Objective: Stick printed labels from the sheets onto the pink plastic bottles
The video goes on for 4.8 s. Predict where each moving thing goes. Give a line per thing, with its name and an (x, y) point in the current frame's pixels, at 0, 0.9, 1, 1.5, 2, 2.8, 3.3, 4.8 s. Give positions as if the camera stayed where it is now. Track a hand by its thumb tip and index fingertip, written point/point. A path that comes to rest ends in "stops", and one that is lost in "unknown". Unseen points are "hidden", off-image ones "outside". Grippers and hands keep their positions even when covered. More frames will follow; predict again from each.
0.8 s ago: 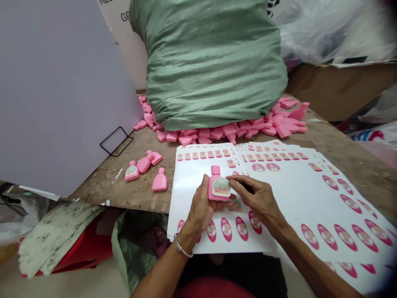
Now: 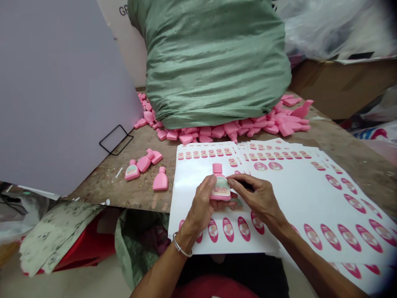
pink plastic bottle: (220, 185) (152, 175) (149, 176) (145, 179) stops
pink plastic bottle: hidden hidden hidden (225, 140) (275, 173) (198, 188) (204, 191) (204, 190)
black tweezers: (247, 185) (194, 139) (191, 138) (245, 140) (320, 157) (248, 177) (229, 187) (235, 188)
left hand: (217, 176)/(227, 179) (157, 179)/(147, 163) (157, 177)/(145, 160) (173, 169)/(174, 165) (222, 175)/(224, 173) (200, 181)/(206, 187) (207, 184)/(209, 187) (186, 179)/(204, 181)
right hand: (228, 182)/(226, 181) (198, 142)/(194, 137) (194, 138)/(191, 135) (240, 143)/(238, 139) (301, 161)/(321, 165) (243, 176)/(244, 179) (226, 185)/(227, 188) (219, 184)/(219, 184)

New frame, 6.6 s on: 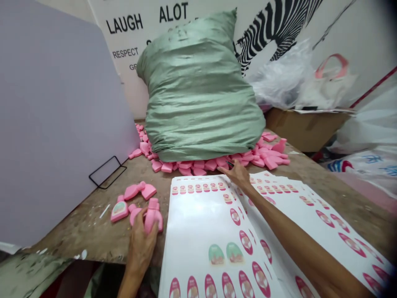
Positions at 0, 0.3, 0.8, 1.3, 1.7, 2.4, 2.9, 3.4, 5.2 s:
pink plastic bottle: (153, 217) (148, 200) stops
pink plastic bottle: hidden (216, 176) (200, 231) (211, 231) (221, 236) (221, 237) (219, 237) (216, 236) (153, 219)
black tweezers: (231, 165) (227, 180) (273, 240) (252, 241) (253, 242) (249, 237) (251, 243) (261, 242) hidden
green printed label: (158, 208) (147, 200) stops
green printed label: (234, 252) (234, 252) (234, 252) (234, 252) (234, 252) (237, 244) (237, 248) (236, 244) hidden
left hand: (158, 218)/(149, 208) (177, 210)/(176, 203) (208, 235)/(206, 228) (225, 235)/(219, 231) (232, 239)/(228, 234) (233, 239)/(228, 235) (228, 237)/(226, 233) (202, 228)/(222, 231) (155, 210)/(138, 195)
right hand: (220, 167)/(229, 163) (215, 185)/(224, 177) (259, 235)/(257, 230) (247, 240)/(249, 240) (246, 239)/(247, 240) (244, 237)/(246, 237) (242, 241)/(247, 241) (244, 236)/(240, 231) (224, 169)/(231, 171)

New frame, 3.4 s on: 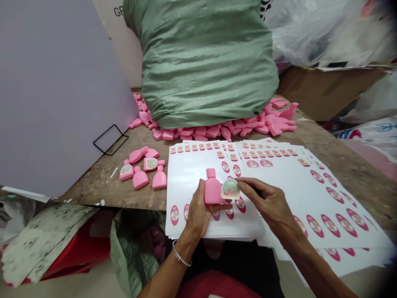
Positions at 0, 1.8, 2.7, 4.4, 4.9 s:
pink plastic bottle: (213, 188) (157, 177) (146, 198) stops
pink plastic bottle: hidden hidden (195, 190) hidden (203, 187)
black tweezers: (253, 189) hidden (218, 186) (221, 186) (217, 176)
green printed label: (230, 190) hidden (145, 197) stops
green printed label: (212, 195) (212, 195) (212, 195) (199, 188) (206, 189)
left hand: (201, 178)/(219, 182) (158, 168)/(141, 156) (199, 185)/(199, 190) unknown
right hand: (238, 184)/(235, 182) (226, 135)/(233, 137) (215, 185)/(217, 187) (207, 185)/(205, 183) (204, 186)/(208, 167)

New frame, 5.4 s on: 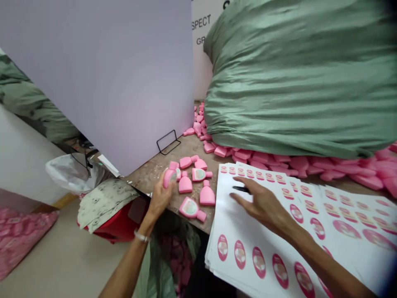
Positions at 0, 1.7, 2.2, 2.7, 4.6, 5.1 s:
pink plastic bottle: hidden hidden hidden hidden (224, 196) (234, 209)
black tweezers: (241, 189) hidden hidden hidden (349, 209) outside
large green sack: (298, 79) (298, 79) (306, 32) (324, 49) (360, 59) (360, 59)
white label sheet: (261, 228) (261, 228) (261, 228) (261, 228) (317, 249) outside
left hand: (178, 180)/(176, 171) (210, 169)/(212, 175) (242, 91)/(244, 95) (248, 93)/(245, 109) (235, 197)/(226, 195) (245, 211)/(237, 206)
right hand: (235, 195)/(234, 179) (279, 165)/(285, 174) unknown

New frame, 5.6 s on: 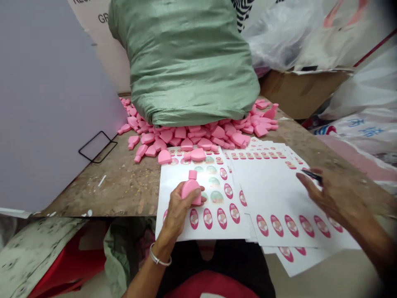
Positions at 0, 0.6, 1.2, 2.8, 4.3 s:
pink plastic bottle: (192, 190) (205, 197) (206, 191) (203, 191) (125, 173)
pink plastic bottle: (197, 155) (197, 155) (197, 155) (197, 155) (188, 193)
black tweezers: (312, 175) (229, 195) (226, 190) (227, 194) (213, 188)
white label sheet: (282, 195) (272, 187) stops
green printed label: (216, 197) (216, 197) (216, 193) (202, 195) (123, 172)
left hand: (200, 186)/(198, 186) (209, 191)/(211, 193) (210, 184)/(211, 187) (208, 194)/(208, 187) (192, 190)/(192, 194)
right hand: (287, 176)/(287, 175) (228, 195)/(228, 195) (224, 190)/(227, 191) (214, 192)/(212, 190) (212, 187)/(213, 189)

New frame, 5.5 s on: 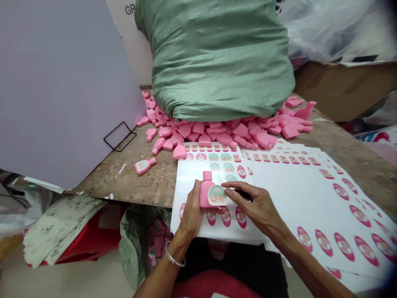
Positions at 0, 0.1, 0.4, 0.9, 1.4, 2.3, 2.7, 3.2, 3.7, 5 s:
pink plastic bottle: (208, 191) (211, 191) (212, 192) (213, 194) (177, 187) (137, 179) stops
pink plastic bottle: (179, 151) (179, 151) (179, 151) (179, 151) (179, 151) (227, 180) (225, 180) (224, 179) (225, 180) (158, 165)
black tweezers: (242, 194) (241, 194) (240, 195) (239, 182) (231, 176) (246, 175) (245, 176) (270, 175) (253, 183) (237, 143)
green printed label: (217, 195) (215, 195) (214, 195) (215, 197) (180, 189) (135, 179) stops
green printed label: (231, 179) (231, 179) (231, 179) (231, 179) (231, 179) (231, 179) (237, 179) (245, 171) (228, 181) hidden
left hand: (200, 179)/(213, 185) (201, 179)/(215, 185) (198, 179)/(215, 185) (228, 203)/(223, 192) unknown
right hand: (228, 190)/(225, 187) (224, 191)/(221, 189) (223, 192)/(220, 189) (219, 192)/(223, 175) (219, 174)/(219, 172) (243, 174)/(244, 175) (239, 176)/(243, 177) (251, 171)/(254, 174) (236, 178)/(233, 177) (233, 146)/(236, 145)

